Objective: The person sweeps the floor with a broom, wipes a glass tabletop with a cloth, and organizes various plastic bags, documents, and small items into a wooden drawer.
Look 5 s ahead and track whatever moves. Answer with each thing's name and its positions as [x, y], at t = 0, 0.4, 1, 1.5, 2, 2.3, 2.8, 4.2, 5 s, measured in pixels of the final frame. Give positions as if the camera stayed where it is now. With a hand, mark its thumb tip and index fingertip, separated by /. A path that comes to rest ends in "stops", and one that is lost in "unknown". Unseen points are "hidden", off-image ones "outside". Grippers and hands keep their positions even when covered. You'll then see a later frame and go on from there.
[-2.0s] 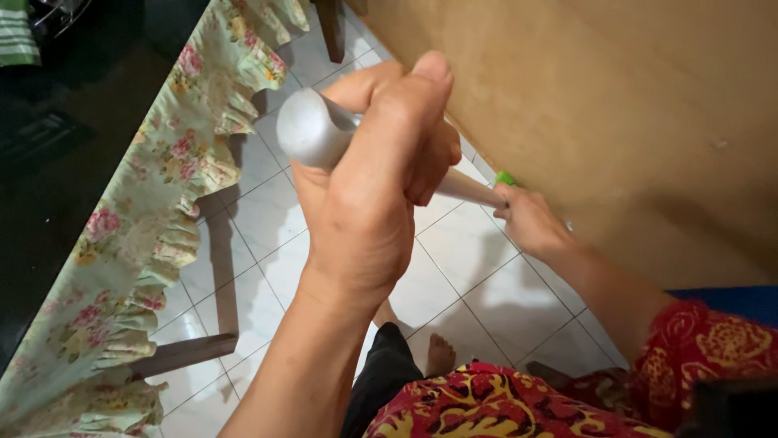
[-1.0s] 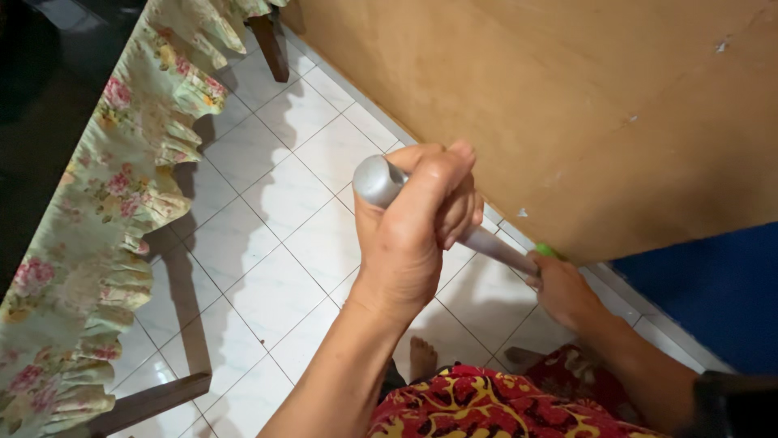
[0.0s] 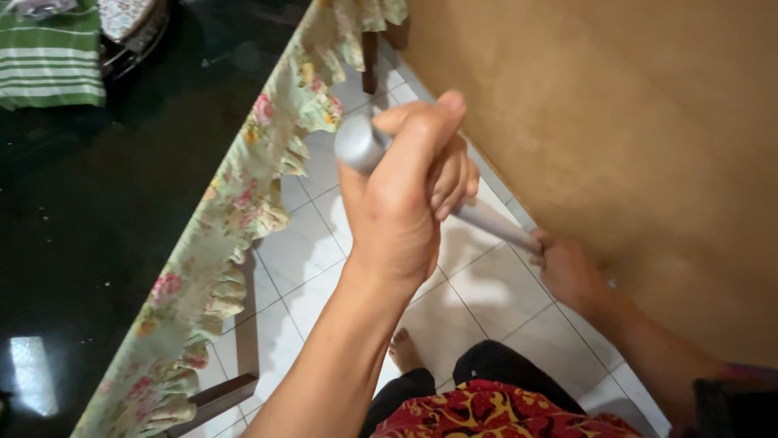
green broom with grey handle: [486, 220] [471, 106] [487, 56] [484, 64] [438, 5] [436, 14] [457, 51] [634, 200] [489, 171]
left hand: [444, 105]/[424, 179] outside outside outside outside outside outside/[509, 42] [752, 127]/[712, 172] [500, 103]/[489, 143]
right hand: [537, 254]/[531, 252] [500, 165]/[499, 162] [501, 100]/[487, 97] [496, 93]/[483, 83] [491, 134]/[486, 129] [499, 137]/[493, 141] [529, 186]/[517, 170] [647, 258]/[646, 256] [504, 193]/[503, 188]

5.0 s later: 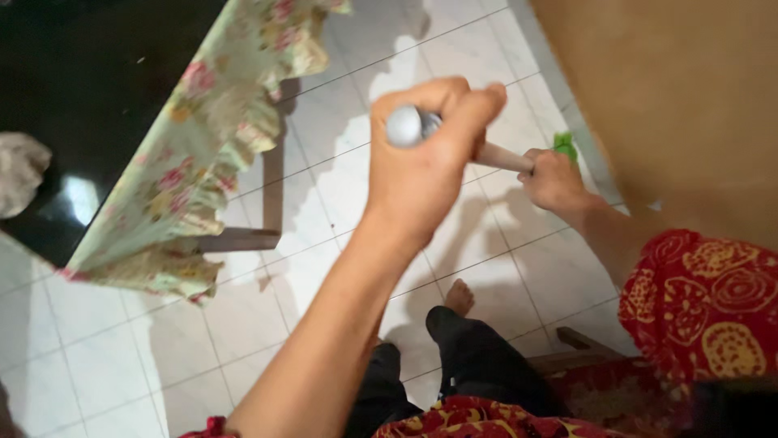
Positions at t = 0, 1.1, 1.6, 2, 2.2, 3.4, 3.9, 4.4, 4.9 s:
green broom with grey handle: [496, 157] [28, 410] outside [284, 267] [353, 232] [188, 332] outside outside outside
left hand: [496, 94]/[462, 153] outside outside [77, 326]/[112, 362] [183, 262]/[213, 302] outside outside outside outside
right hand: [521, 176]/[523, 169] [200, 332]/[182, 323] [142, 376]/[112, 374] [395, 234]/[387, 231] [439, 214]/[438, 210] [271, 254]/[264, 256] [250, 349]/[247, 351] outside [287, 347]/[281, 331]

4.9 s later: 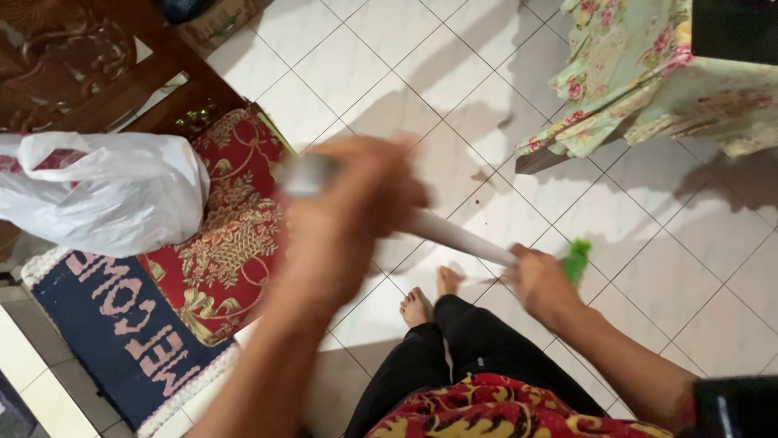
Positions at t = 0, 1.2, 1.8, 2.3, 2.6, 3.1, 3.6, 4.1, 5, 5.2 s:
green broom with grey handle: [462, 240] [248, 128] [158, 116] [291, 142] [284, 115] [83, 65] outside outside [224, 55] [224, 55]
left hand: [386, 159]/[389, 195] outside outside outside/[212, 40] unknown
right hand: [508, 270]/[510, 255] [353, 164]/[357, 161] [354, 178]/[360, 167] [406, 205]/[413, 199] [340, 161]/[350, 158] [259, 51]/[276, 56] outside outside [577, 173]/[570, 174] [589, 175]/[577, 177]

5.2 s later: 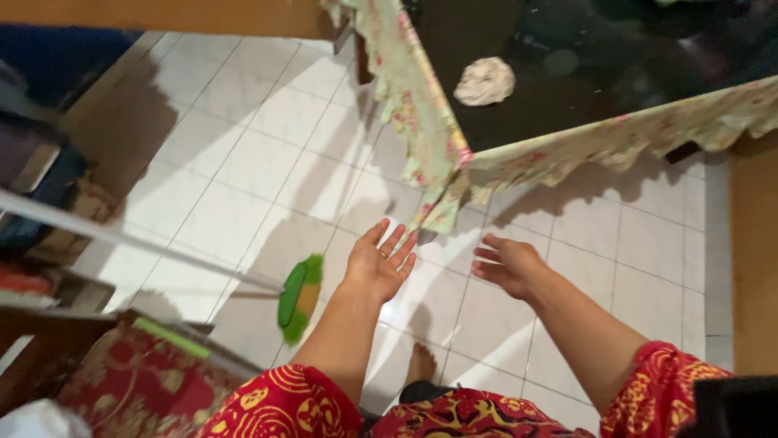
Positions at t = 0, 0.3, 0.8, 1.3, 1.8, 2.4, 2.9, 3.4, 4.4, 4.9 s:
glass-topped table with floral skirt: [571, 73] [571, 73] [571, 73] [570, 73] [558, 77] [577, 76] [577, 59] [595, 64] [610, 82] [613, 93]
left hand: [382, 227]/[387, 220] [452, 213]/[455, 208] [492, 181]/[485, 183] [519, 121]/[502, 143] [528, 138]/[511, 148] [542, 144]/[537, 147] [539, 155]/[535, 155] [565, 170]/[560, 175] [630, 228]/[624, 234] [571, 169]/[565, 177]
right hand: [491, 237]/[484, 241] [525, 219]/[514, 226] [585, 203]/[554, 227] [608, 185]/[568, 209] [598, 187]/[580, 209] [635, 187]/[618, 210] [640, 191]/[626, 212] [668, 213]/[654, 235] [777, 252]/[753, 277] outside

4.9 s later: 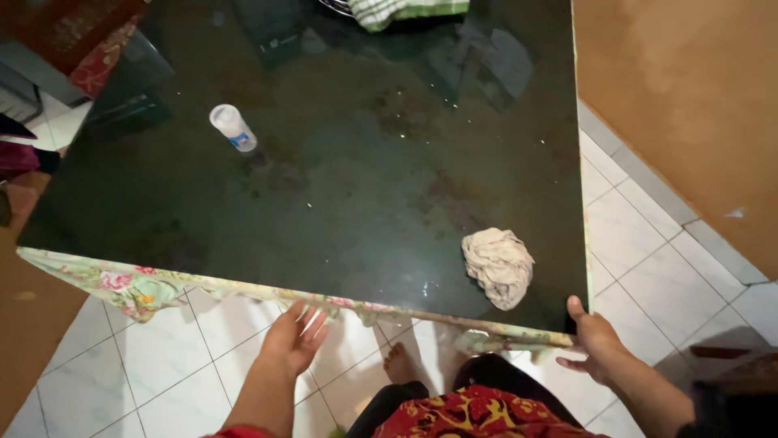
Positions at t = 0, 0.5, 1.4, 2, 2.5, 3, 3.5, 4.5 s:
glass-topped table with floral skirt: [340, 158] [347, 164] [232, 163] [219, 174] [219, 189] [212, 193] [220, 197] [236, 175]
left hand: [302, 302]/[310, 301] [172, 320]/[180, 309] [11, 209]/[21, 200] [30, 212]/[24, 214] [51, 196]/[54, 211] [16, 189]/[23, 216] [39, 193]/[41, 222] [69, 221]/[71, 252]
right hand: [571, 299]/[564, 320] [574, 313]/[563, 326] [338, 301]/[390, 338] [283, 279]/[321, 317] [311, 314]/[314, 358] [311, 317]/[310, 358] [303, 316]/[303, 355] [340, 305]/[343, 344]

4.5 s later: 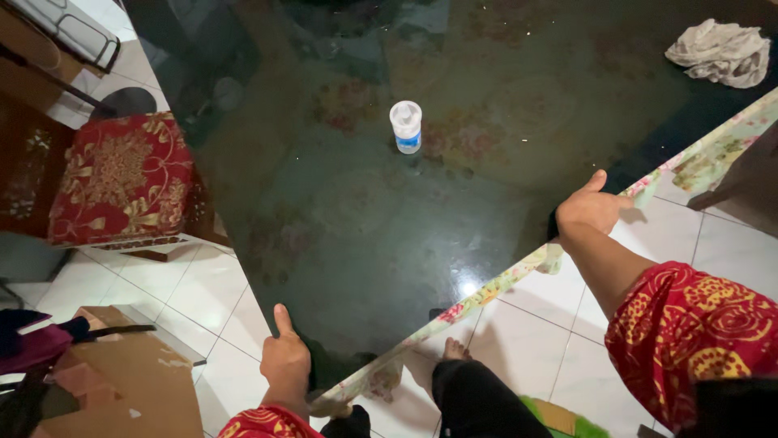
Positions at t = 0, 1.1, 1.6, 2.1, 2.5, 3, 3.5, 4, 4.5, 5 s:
glass-topped table with floral skirt: [425, 140] [419, 127] [376, 126] [326, 137] [319, 154] [353, 162] [382, 169] [389, 149] [421, 135] [433, 129]
left hand: [279, 306]/[283, 345] [310, 309]/[321, 347] [305, 290]/[319, 317] [305, 287]/[312, 297] [314, 301]/[316, 315] [329, 329]/[340, 343] [316, 333]/[319, 362] [313, 337]/[305, 365] [280, 339]/[286, 376] [267, 350]/[283, 381]
right hand: [600, 173]/[620, 205] [611, 166]/[616, 197] [496, 292]/[487, 326] [410, 378]/[404, 396] [382, 407]/[363, 407] [386, 419]/[393, 431] [456, 354]/[459, 368] [515, 291]/[506, 314] [620, 195]/[607, 220] [643, 152]/[631, 174]

